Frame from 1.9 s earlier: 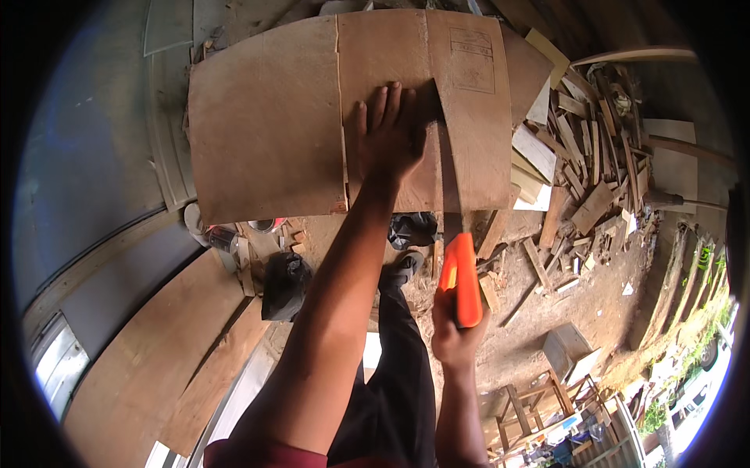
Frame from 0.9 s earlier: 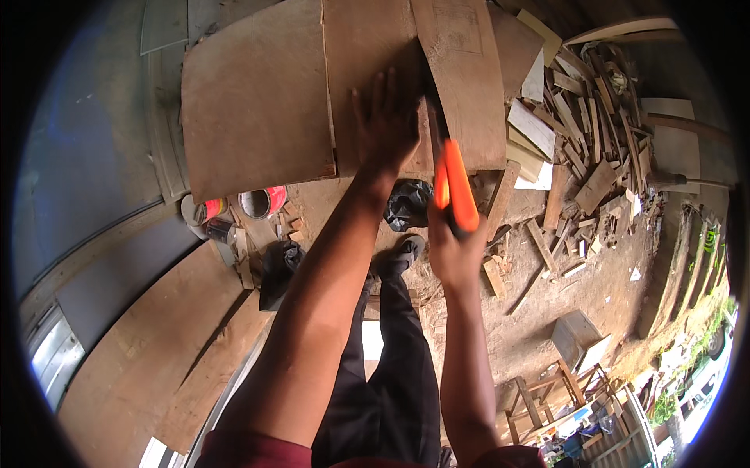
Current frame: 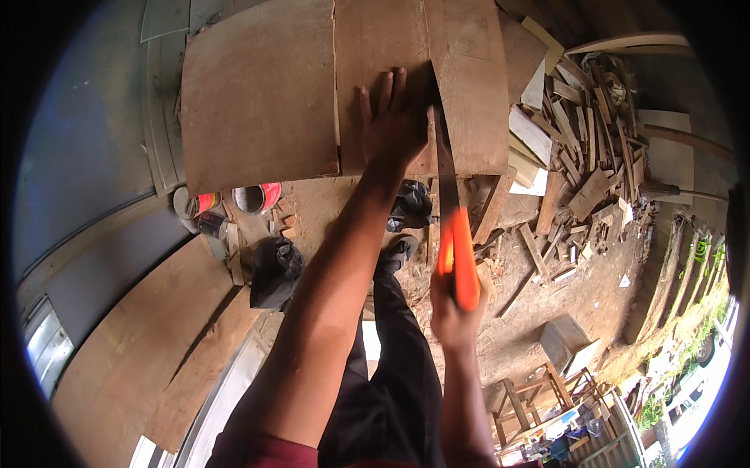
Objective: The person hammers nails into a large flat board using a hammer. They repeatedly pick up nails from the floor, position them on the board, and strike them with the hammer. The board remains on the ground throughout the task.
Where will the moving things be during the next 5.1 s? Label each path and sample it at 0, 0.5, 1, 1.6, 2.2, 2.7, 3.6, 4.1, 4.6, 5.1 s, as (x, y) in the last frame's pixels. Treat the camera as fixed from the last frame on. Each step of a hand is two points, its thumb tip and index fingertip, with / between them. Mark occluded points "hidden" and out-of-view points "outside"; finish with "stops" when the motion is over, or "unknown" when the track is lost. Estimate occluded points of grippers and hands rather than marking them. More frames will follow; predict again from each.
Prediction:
hand saw with orange handle: (451, 205) (452, 263) (459, 133) (445, 216) (446, 131) (434, 166) (444, 241) (436, 192) (481, 254) (476, 162)
plywood strip with black stamp: (471, 80) (471, 80) (471, 80) (471, 80) (471, 80) (471, 80) (471, 80) (471, 80) (471, 80) (445, 174)
left hand: (421, 110)/(422, 78) (424, 110)/(424, 76) (428, 111)/(424, 80) (419, 117)/(420, 82) (430, 118)/(429, 80) (430, 126)/(424, 85) (426, 118)/(422, 87) (419, 106)/(422, 79) (414, 103)/(415, 76) (410, 106)/(413, 77)
right hand: (438, 265)/(437, 282) (434, 346)/(439, 310) (451, 203)/(443, 212) (428, 284)/(425, 282) (437, 193)/(436, 202) (419, 237)/(421, 243) (423, 302)/(423, 313) (416, 268)/(416, 269) (452, 282)/(452, 290) (433, 192)/(416, 193)

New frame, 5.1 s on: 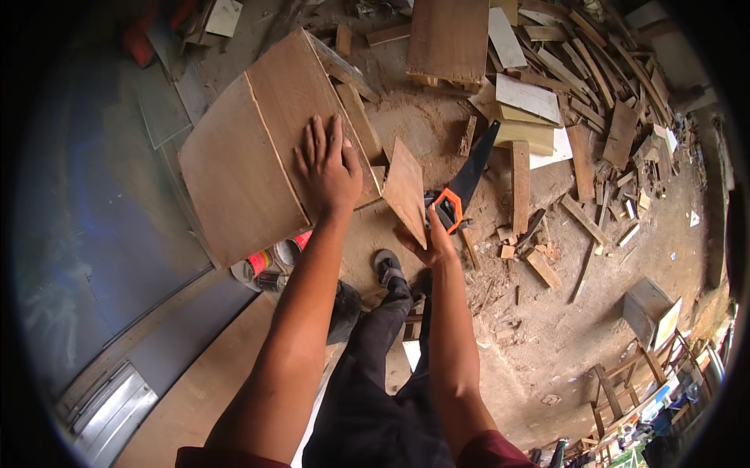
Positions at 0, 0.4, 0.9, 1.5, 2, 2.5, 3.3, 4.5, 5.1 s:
plywood strip with black stamp: (405, 190) (458, 107) (357, 124) (309, 131) (309, 123) (298, 128) (298, 129) (305, 116) (301, 110)
left hand: (347, 142)/(336, 116) (349, 143)/(338, 117) (311, 151)/(311, 135) (320, 179)/(295, 160) (320, 155)/(291, 135) (348, 219)/(314, 181) (335, 225)/(310, 187) (315, 139)/(290, 117) (323, 152)/(298, 128)
right hand: (431, 204)/(419, 209) (474, 165)/(483, 159) (419, 171)/(423, 158) (370, 145)/(364, 127) (359, 127)/(350, 106) (362, 184)/(379, 147) (359, 157)/(368, 126) (367, 175)/(378, 141) (306, 39)/(338, 41)

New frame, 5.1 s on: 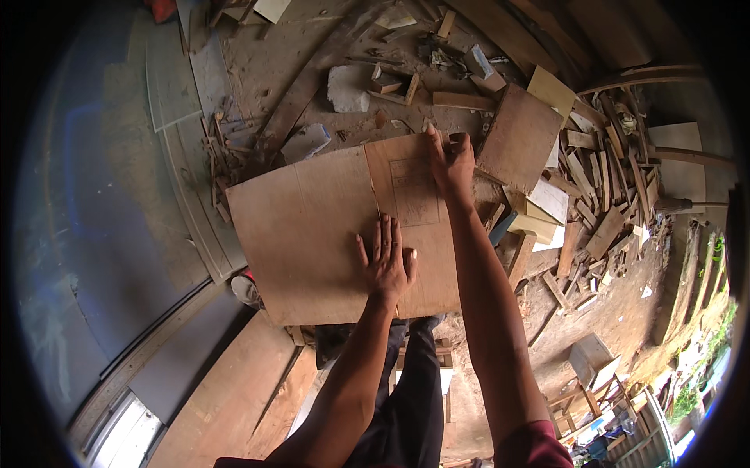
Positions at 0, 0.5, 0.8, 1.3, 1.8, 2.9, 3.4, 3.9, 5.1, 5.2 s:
claw hammer with wooden handle: (465, 296) (465, 296) (465, 296) (465, 296) (465, 296) (465, 296) (465, 296) (465, 296) (492, 328) (498, 328)
small bunch of nails: hidden hidden hidden hidden hidden hidden hidden (448, 291) (446, 351) (434, 352)
left hand: (413, 252)/(392, 220) (412, 254)/(392, 221) (415, 251)/(396, 220) (411, 242)/(391, 213) (395, 321)/(387, 301) (422, 280)/(420, 273) (428, 285)/(429, 280) (449, 293)/(447, 289) (446, 353)/(444, 345) (431, 355)/(430, 347)
right hand: (430, 132)/(451, 139) (397, 140)/(412, 115) (398, 144)/(410, 113) (505, 267)/(508, 264) (461, 329)/(462, 327) (436, 270)/(434, 267) (432, 267)/(431, 266) (452, 290)/(447, 290) (486, 333)/(490, 335) (494, 336)/(497, 336)

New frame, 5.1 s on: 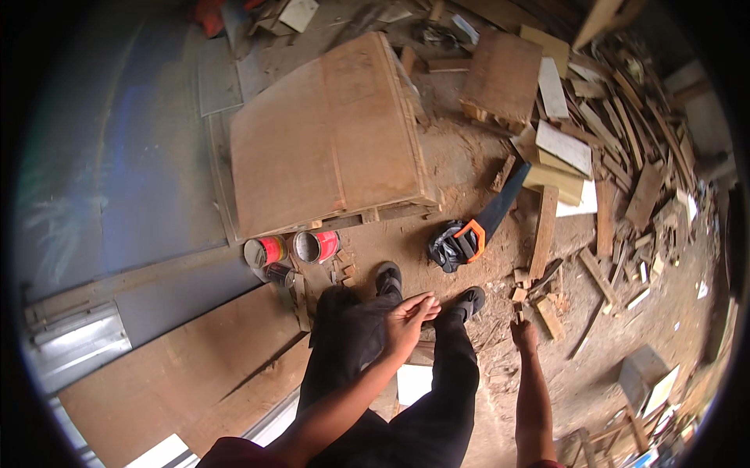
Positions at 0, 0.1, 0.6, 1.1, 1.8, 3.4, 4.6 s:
plywood strip with black stamp: (373, 119) (373, 119) (373, 119) (373, 119) (373, 119) (384, 132) (358, 150)
claw hammer with wooden handle: (520, 318) (528, 319) (472, 283) (382, 271) (378, 274) (403, 249) (462, 235)
small bunch of nails: (431, 298) (410, 290) (341, 232) (339, 244) (354, 251) hidden hidden
left hand: (430, 299)/(431, 291) (404, 292)/(407, 284) (336, 236)/(341, 230) (339, 244)/(343, 246) (352, 251)/(357, 240) (358, 69)/(344, 60) (383, 232)/(388, 252)
right hand: (511, 323)/(518, 327) (521, 327)/(526, 329) (462, 258)/(466, 265) (360, 253)/(373, 263) (361, 257)/(367, 265) (402, 227)/(406, 231) (453, 212)/(462, 208)

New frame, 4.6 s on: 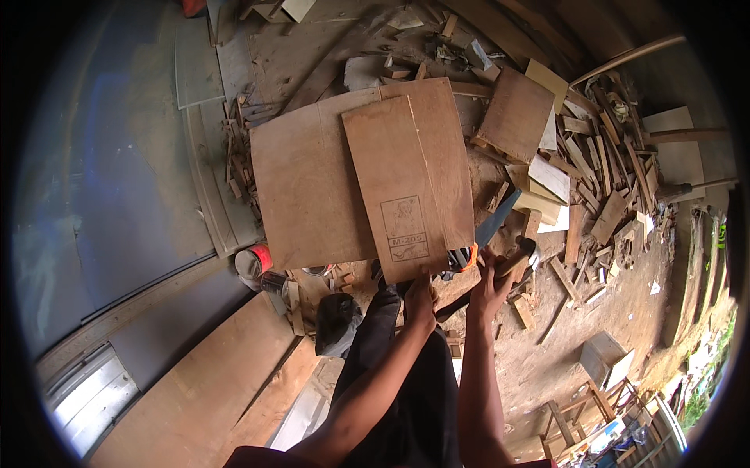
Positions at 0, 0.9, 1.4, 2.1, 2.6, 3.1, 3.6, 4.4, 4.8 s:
plywood strip with black stamp: (395, 187) (418, 173) (427, 166) stops
claw hammer with wooden handle: (495, 275) (469, 254) (478, 251) (472, 222) (474, 211) (491, 239) (476, 232) stops
left hand: (427, 269)/(431, 285) (410, 231)/(397, 217) (415, 230)/(402, 208) (417, 256)/(407, 234) (415, 257)/(409, 247) (414, 262)/(400, 230) (415, 258)/(406, 224) stops
right hand: (492, 260)/(495, 255) (463, 253)/(473, 240) (471, 246)/(478, 234) (462, 219)/(469, 207) (464, 210)/(467, 199) (480, 231)/(487, 218) (464, 233)/(469, 221) stops

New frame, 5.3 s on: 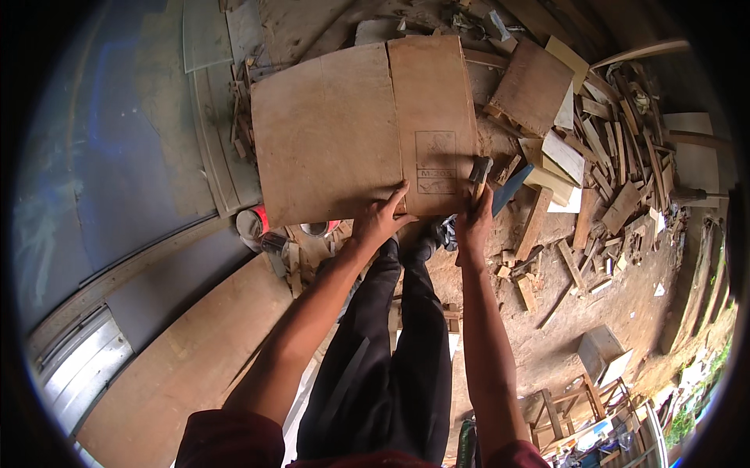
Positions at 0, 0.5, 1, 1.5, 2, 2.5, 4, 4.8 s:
claw hammer with wooden handle: (476, 197) (492, 231) (490, 214) (488, 214) (472, 218) (475, 218) (471, 253) (467, 248)
left hand: (416, 220)/(408, 180) (385, 199)/(375, 184) (422, 218)/(404, 168) (420, 217)/(405, 171) (423, 218)/(406, 170) (376, 192)/(379, 179) (462, 201)/(459, 197) (462, 206)/(461, 202)
right hand: (468, 195)/(478, 184) (486, 215)/(492, 213) (473, 206)/(476, 207) (472, 206)/(477, 209) (457, 212)/(478, 207) (458, 210)/(480, 204) (462, 240)/(463, 245) (459, 248)/(464, 245)

